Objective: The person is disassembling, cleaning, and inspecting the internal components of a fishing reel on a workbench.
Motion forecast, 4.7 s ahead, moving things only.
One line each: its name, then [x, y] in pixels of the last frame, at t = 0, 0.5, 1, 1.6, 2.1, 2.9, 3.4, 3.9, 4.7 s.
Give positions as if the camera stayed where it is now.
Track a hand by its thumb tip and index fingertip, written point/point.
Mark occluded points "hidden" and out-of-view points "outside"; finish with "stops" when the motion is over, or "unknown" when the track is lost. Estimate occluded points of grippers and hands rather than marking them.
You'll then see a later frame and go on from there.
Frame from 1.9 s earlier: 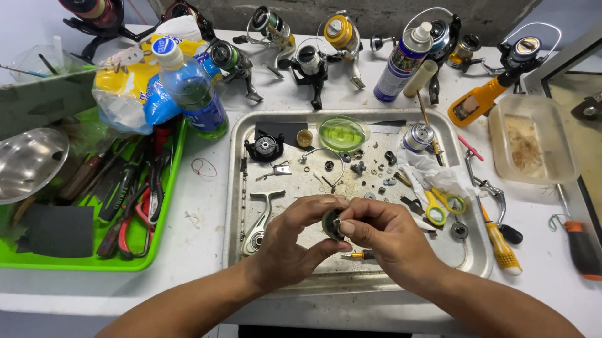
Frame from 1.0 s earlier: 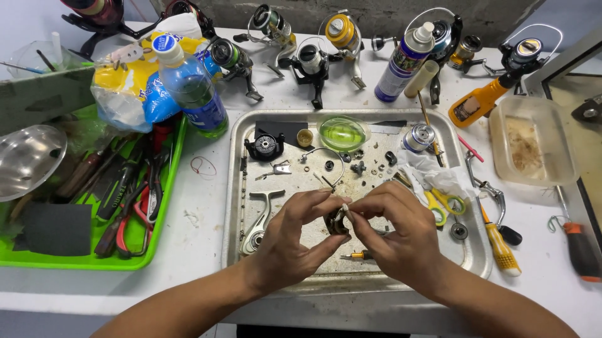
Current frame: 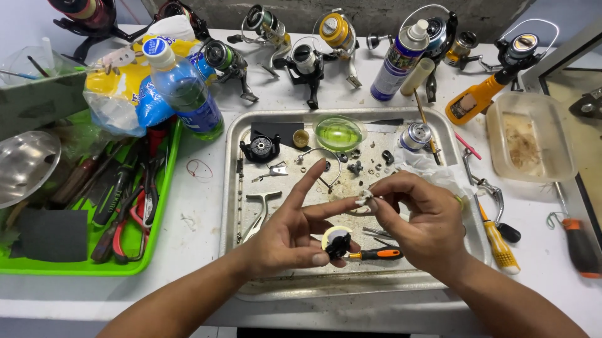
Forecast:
black reel side cover with gold rim: [336, 242] [347, 248] [344, 248] [324, 225] [323, 216] [323, 212] [323, 213] [324, 216] [325, 220]
small wad of white tissue: [363, 198] [357, 206] [364, 199] [384, 167] [364, 201] [332, 224] [332, 233] [339, 223] [340, 207]
left hand: [327, 256]/[323, 161] [345, 272]/[334, 183] [342, 267]/[329, 179] [306, 221]/[315, 151] [304, 206]/[315, 155] [308, 209]/[320, 159] [307, 211]/[315, 155] [307, 210]/[320, 158] [308, 205]/[322, 159]
right hand: [373, 202]/[374, 193] [364, 206]/[366, 198] [371, 201]/[374, 191] [392, 168]/[395, 167] [373, 206]/[373, 200] [339, 227]/[338, 217] [340, 240]/[335, 230] [351, 229]/[347, 217] [347, 216]/[348, 205]

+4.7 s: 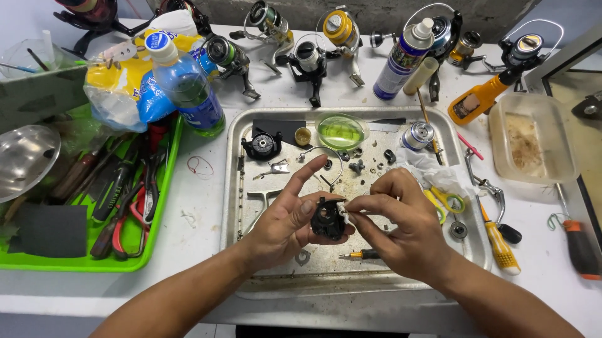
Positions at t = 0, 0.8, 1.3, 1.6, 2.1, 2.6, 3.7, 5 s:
small wad of white tissue: [342, 207] [335, 207] [336, 212] [336, 216] [340, 217] [345, 206] [374, 188] [332, 220]
left hand: [311, 204]/[324, 158] [326, 218]/[327, 161] [327, 219]/[318, 157] [332, 226]/[316, 157] [341, 241]/[322, 168] [344, 248]/[315, 170] [326, 225]/[310, 154] [328, 210]/[328, 179]
right hand: [350, 216]/[351, 204] [341, 209]/[346, 206] [341, 216]/[344, 206] [340, 219]/[343, 209] [347, 220]/[344, 210] [352, 211]/[353, 203] [379, 187]/[379, 185] [336, 223]/[342, 220]

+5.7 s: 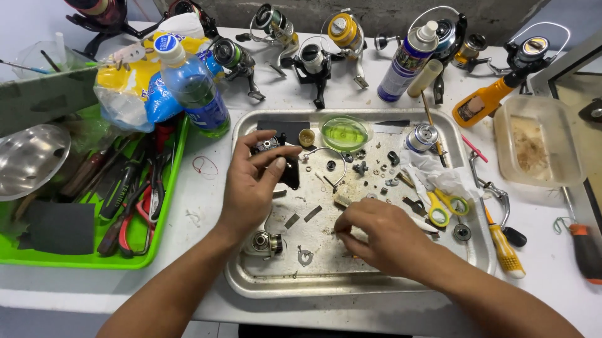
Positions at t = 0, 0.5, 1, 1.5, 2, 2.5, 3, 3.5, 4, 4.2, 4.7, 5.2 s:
black reel side cover with gold rim: [288, 172] [278, 156] [304, 176] [309, 177] [294, 181] [297, 194] stops
small wad of white tissue: [337, 235] [294, 256] stops
metal roller bearing: [360, 154] [360, 154] [360, 154] [360, 154] [360, 154] [360, 154] [360, 154] [359, 159] [338, 205] [339, 222] [338, 234] [337, 235]
left hand: [282, 163]/[273, 135] [267, 153]/[255, 120] [293, 178]/[295, 146] [297, 188]/[306, 158] [296, 192]/[307, 165] [301, 192]/[315, 168] [300, 186]/[308, 173] [299, 185]/[305, 171] [333, 218]/[340, 199] [335, 241]/[341, 214] [333, 240]/[343, 227] [334, 241]/[338, 229]
right hand: [343, 234]/[342, 233] [354, 214]/[364, 216] [392, 196]/[394, 187] [386, 188]/[386, 178] [396, 149]/[402, 148] [377, 133]/[377, 123] [377, 161]/[376, 153] [363, 166]/[363, 154] [344, 216]/[342, 198] [339, 232]/[341, 217] [343, 239]/[339, 229] [342, 239]/[338, 225]

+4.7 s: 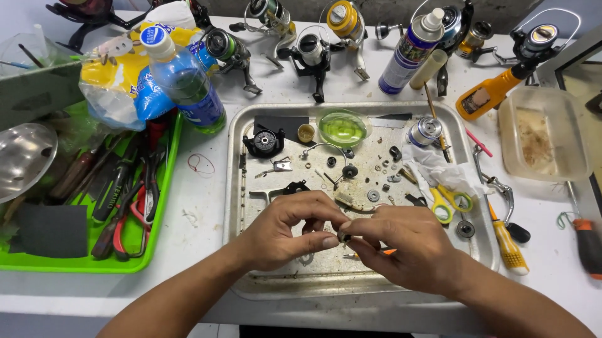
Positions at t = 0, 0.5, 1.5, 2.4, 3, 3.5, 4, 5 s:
metal roller bearing: [344, 236] [343, 237] [343, 224] [336, 218] [343, 227] [337, 220] [355, 193] [416, 127]
left hand: [338, 241]/[349, 227] [339, 242]/[343, 229] [341, 233]/[349, 217] [339, 231]/[334, 209] [346, 247]/[343, 219] [333, 223]/[332, 215] [340, 223]/[331, 177] [336, 140]/[335, 142]
right hand: [348, 239]/[345, 230] [347, 240]/[344, 226] [365, 217]/[366, 218] [349, 230]/[335, 208] [347, 231]/[345, 222] [340, 225]/[341, 216] [358, 200]/[363, 193] [423, 137]/[425, 129]

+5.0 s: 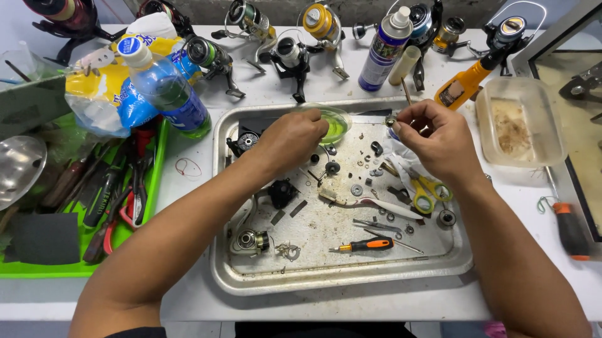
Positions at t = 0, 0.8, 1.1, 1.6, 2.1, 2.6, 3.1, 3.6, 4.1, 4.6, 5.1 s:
metal roller bearing: [390, 120] [391, 125] [372, 153] [326, 235] [323, 230] hidden hidden hidden hidden hidden [320, 229]
small clear dish of green liquid: [329, 126] [322, 148] [318, 201] [320, 232] [314, 231] [325, 237] [326, 238] [321, 234] [317, 231] stops
tiny steel ball bearing: [369, 181] [369, 181] [369, 181] hidden hidden hidden hidden hidden [366, 182] [354, 200] [325, 211]
left hand: [318, 137]/[317, 139] [310, 164]/[308, 170] [311, 225]/[309, 224] [311, 255]/[310, 262] [322, 255]/[313, 245] [305, 222]/[301, 235] [316, 225]/[307, 230] [307, 220]/[307, 227] [311, 221]/[313, 223] [318, 227]/[316, 220] [323, 216]/[323, 212]
right hand: [397, 129]/[399, 121] [398, 133]/[400, 125] [383, 165]/[382, 158] [334, 237]/[337, 234] [330, 231]/[332, 224] [332, 228]/[344, 237] [335, 229]/[333, 232] [358, 209]/[367, 207] [378, 186]/[377, 174] [363, 208]/[360, 196] [327, 214]/[324, 209]

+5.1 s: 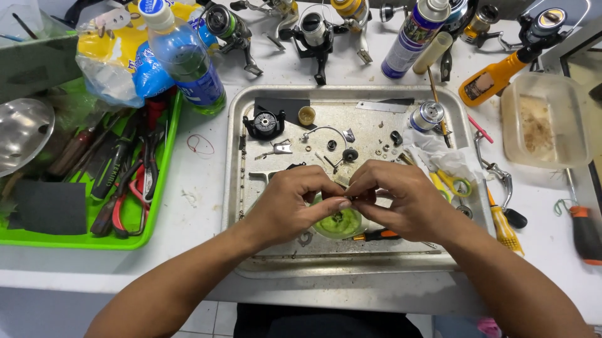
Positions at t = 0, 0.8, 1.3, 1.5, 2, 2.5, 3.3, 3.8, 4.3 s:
left hand: [344, 204]/[344, 200] [345, 206]/[345, 198] [330, 220]/[327, 212] [332, 218]/[326, 212] [331, 212]/[326, 206] [328, 215]/[333, 210] [333, 233]/[335, 216] [316, 221]/[329, 210] [329, 215]/[321, 208]
right hand: [348, 203]/[347, 197] [351, 199]/[348, 194] [346, 214]/[354, 216] [347, 213]/[354, 216] [341, 214]/[349, 216] [351, 220]/[362, 215] [378, 271]/[378, 250] unknown

